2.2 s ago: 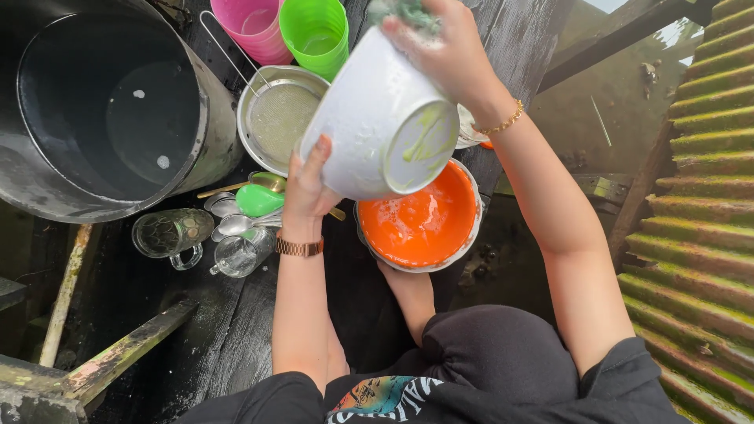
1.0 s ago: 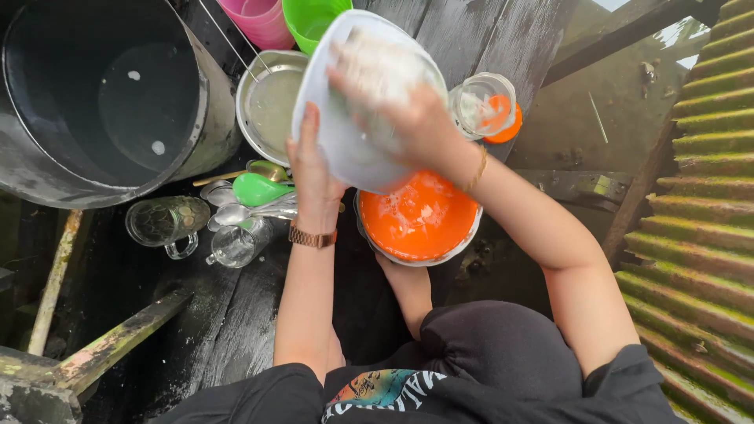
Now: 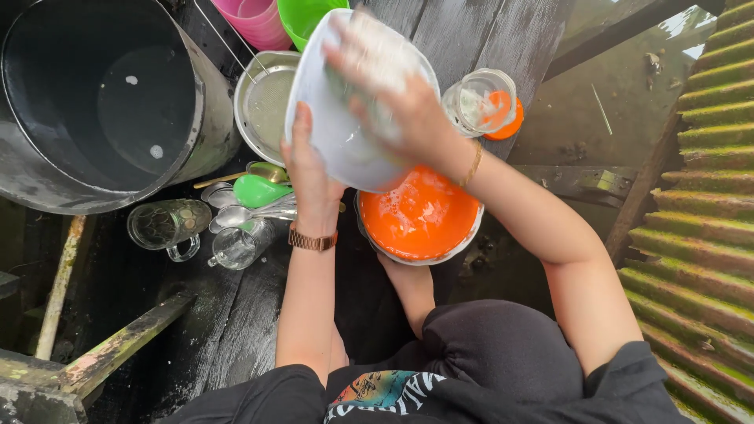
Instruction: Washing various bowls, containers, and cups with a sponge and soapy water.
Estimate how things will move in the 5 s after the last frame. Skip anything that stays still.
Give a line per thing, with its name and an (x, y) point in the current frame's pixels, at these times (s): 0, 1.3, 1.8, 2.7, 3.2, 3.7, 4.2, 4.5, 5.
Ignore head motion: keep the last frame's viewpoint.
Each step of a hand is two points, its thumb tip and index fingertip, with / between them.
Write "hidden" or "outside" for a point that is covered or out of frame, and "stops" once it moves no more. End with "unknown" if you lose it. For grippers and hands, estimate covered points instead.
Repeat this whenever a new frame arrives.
white squarish bowl with brown stain: (359, 104) (359, 117) (346, 88) (366, 130) (352, 119) (364, 119) (454, 147) (437, 187) (431, 194)
green scouring sponge: (363, 85) (351, 29) (405, 138) (334, 64) (414, 83) (361, 59) (531, 83) (510, 161) (489, 177)
left hand: (296, 108)/(314, 87) (306, 110)/(322, 93) (261, 113)/(290, 84) (295, 109)/(322, 86) (266, 113)/(302, 86) (305, 111)/(331, 96) (485, 221)/(475, 211) (425, 257)/(423, 253) (413, 253)/(410, 250)
right hand: (354, 105)/(331, 54) (340, 38)/(336, 17) (393, 126)/(385, 97) (314, 76)/(320, 21) (416, 68)/(401, 52) (351, 63)/(343, 34) (516, 52)/(489, 69) (484, 163)/(481, 150) (469, 181)/(485, 160)

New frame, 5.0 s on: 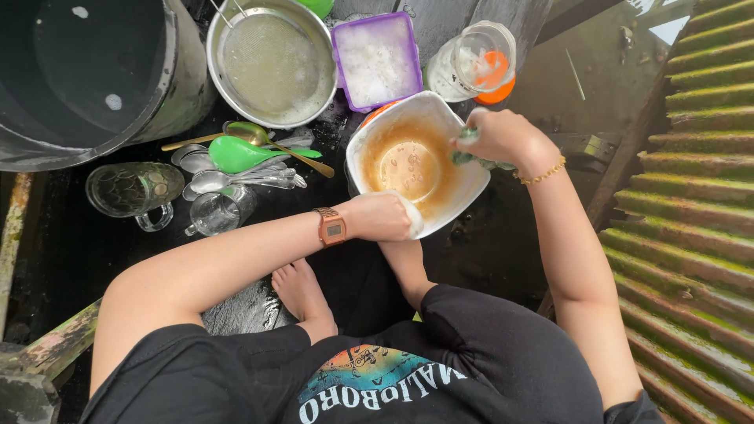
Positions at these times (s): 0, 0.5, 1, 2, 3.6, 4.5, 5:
white squarish bowl with brown stain: (416, 165) (410, 180) stops
green scouring sponge: (474, 150) (468, 61) (465, 68) (461, 81) stops
purple square plastic container: (377, 61) (377, 61) (377, 61) (382, 68) (607, 26) hidden hidden
left hand: (396, 228)/(393, 224) (378, 211)/(390, 180) (336, 142)/(336, 102) (334, 149)/(341, 96) (331, 145)/(329, 92) (332, 142)/(328, 91) (339, 135)/(337, 84)
right hand: (456, 152)/(473, 130) (472, 50)/(494, 34) (415, 45)/(424, 20) (417, 42)/(418, 30) (655, 16)/(642, 18) unknown

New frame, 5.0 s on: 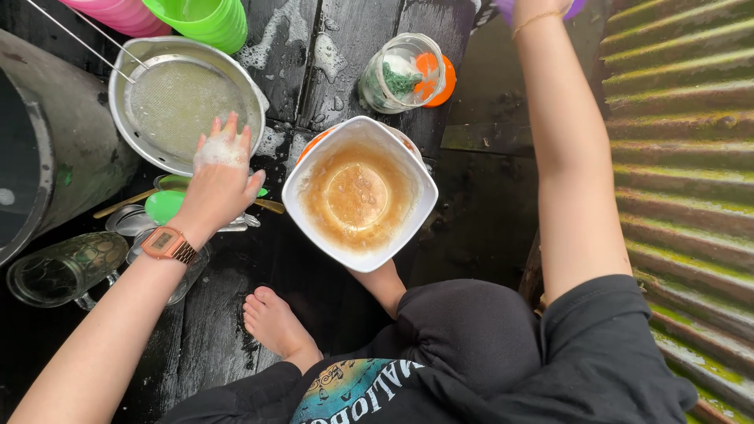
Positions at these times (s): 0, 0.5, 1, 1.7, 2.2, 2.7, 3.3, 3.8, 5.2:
green scouring sponge: (399, 78) (399, 78) (399, 78) (378, 82) (266, 60) (262, 104) (267, 101) (268, 106) (278, 145)
purple square plastic container: hidden outside (233, 58) (224, 79) (261, 87) (272, 84) (273, 88) (265, 78) (237, 73)
left hand: (262, 175)/(245, 126) (287, 74)/(244, 23) (213, 104)/(167, 61) (207, 132)/(149, 82) (240, 123)/(186, 80) (245, 145)/(181, 78) (250, 135)/(178, 74) (235, 135)/(174, 76) (219, 117)/(128, 66)

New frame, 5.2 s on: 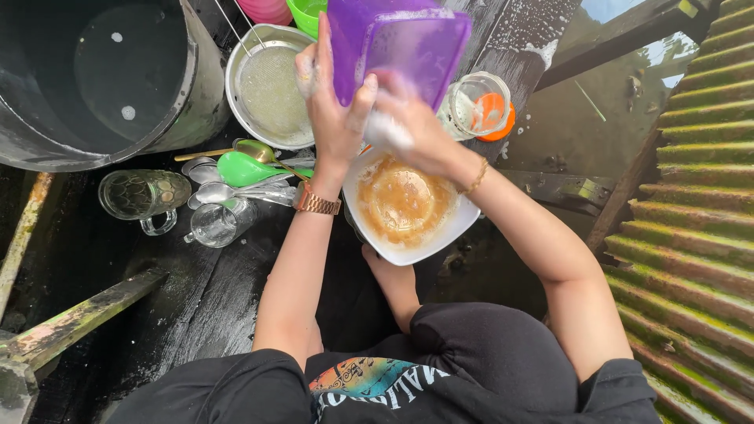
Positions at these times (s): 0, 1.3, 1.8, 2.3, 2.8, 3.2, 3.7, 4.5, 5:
green scouring sponge: (386, 127) (404, 91) (364, 101) (363, 112) (373, 95) (417, 59) (418, 83) (389, 112) (376, 120)
purple square plastic container: (398, 53) (414, 49) (395, 60) (388, 62) (385, 60) (390, 62) (392, 74) (376, 69) (398, 59)
left hand: (374, 83)/(321, 22) (360, 84)/(383, 65) (321, 80)/(372, 52) (313, 81)/(366, 76) (314, 77)/(366, 68) (321, 73)/(356, 63) (330, 87)/(364, 70) (310, 58)/(352, 50) (326, 87)/(372, 77)
right hand: (378, 132)/(366, 92) (378, 98)/(384, 79) (357, 120)/(347, 80) (350, 130)/(342, 87) (359, 138)/(345, 89) (384, 103)/(391, 95) (389, 132)/(402, 118) (396, 145)/(382, 120) (359, 139)/(360, 99)

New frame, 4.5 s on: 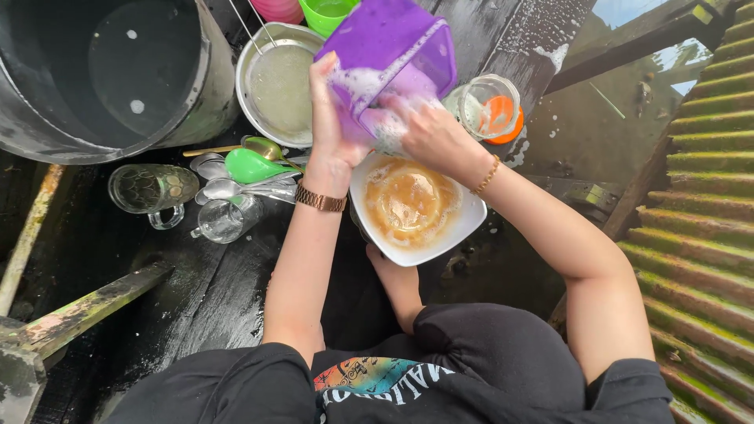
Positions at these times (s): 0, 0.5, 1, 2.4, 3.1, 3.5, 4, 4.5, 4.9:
green scouring sponge: (398, 112) (386, 120) (383, 102) (361, 130) (379, 111) (394, 110) (372, 137) (401, 70) (369, 123)
purple square plastic container: (386, 68) (409, 58) (408, 64) (371, 59) (371, 59) (391, 46) (392, 52) (384, 55) (384, 65)
left hand: (321, 56)/(363, 49) (336, 85)/(382, 77) (329, 85)/(379, 63) (304, 88)/(330, 65) (300, 74)/(341, 48) (322, 53)/(356, 32) (319, 84)/(342, 59) (320, 77)/(346, 55) (332, 94)/(339, 70)
right hand: (405, 145)/(391, 119) (368, 139)/(370, 98) (352, 125)/(347, 83) (357, 147)/(347, 111) (364, 130)/(366, 106) (373, 132)/(384, 93) (363, 119)/(357, 102) (388, 110)/(384, 93) (361, 136)/(358, 102)

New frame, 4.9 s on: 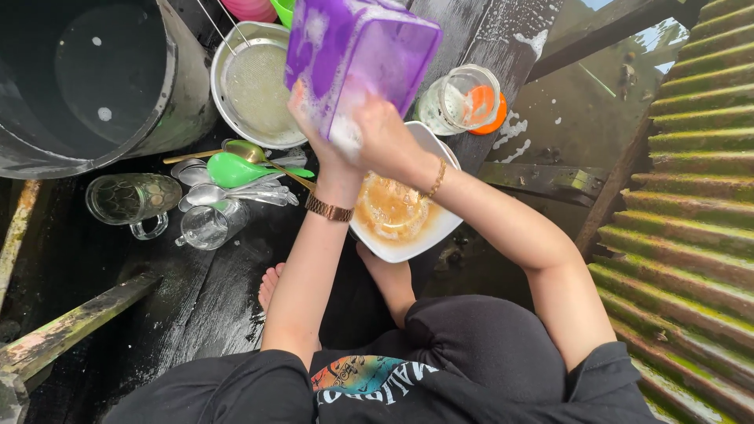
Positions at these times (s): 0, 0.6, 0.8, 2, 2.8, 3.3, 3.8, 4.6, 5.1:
green scouring sponge: (349, 124) (378, 83) (378, 96) (464, 75) (373, 88) (394, 45) (386, 42) (435, 46) (463, 27)
purple square plastic container: (360, 65) (364, 68) (364, 68) (388, 69) (378, 52) (373, 79) (356, 57) (367, 53) (387, 55)
left hand: (310, 96)/(316, 72) (302, 84)/(337, 58) (304, 81)/(335, 56) (337, 79)/(367, 69) (358, 74)/(370, 61) (358, 79)/(365, 59) (323, 74)/(331, 50) (316, 72)/(349, 49) (318, 74)/(353, 49)
right hand: (342, 137)/(336, 103) (380, 125)/(376, 114) (386, 123)/(385, 118) (452, 59)/(430, 39) (371, 96)/(387, 54) (379, 62)/(378, 20) (371, 69)/(367, 28) (407, 64)/(434, 31) (464, 43)/(464, 12)

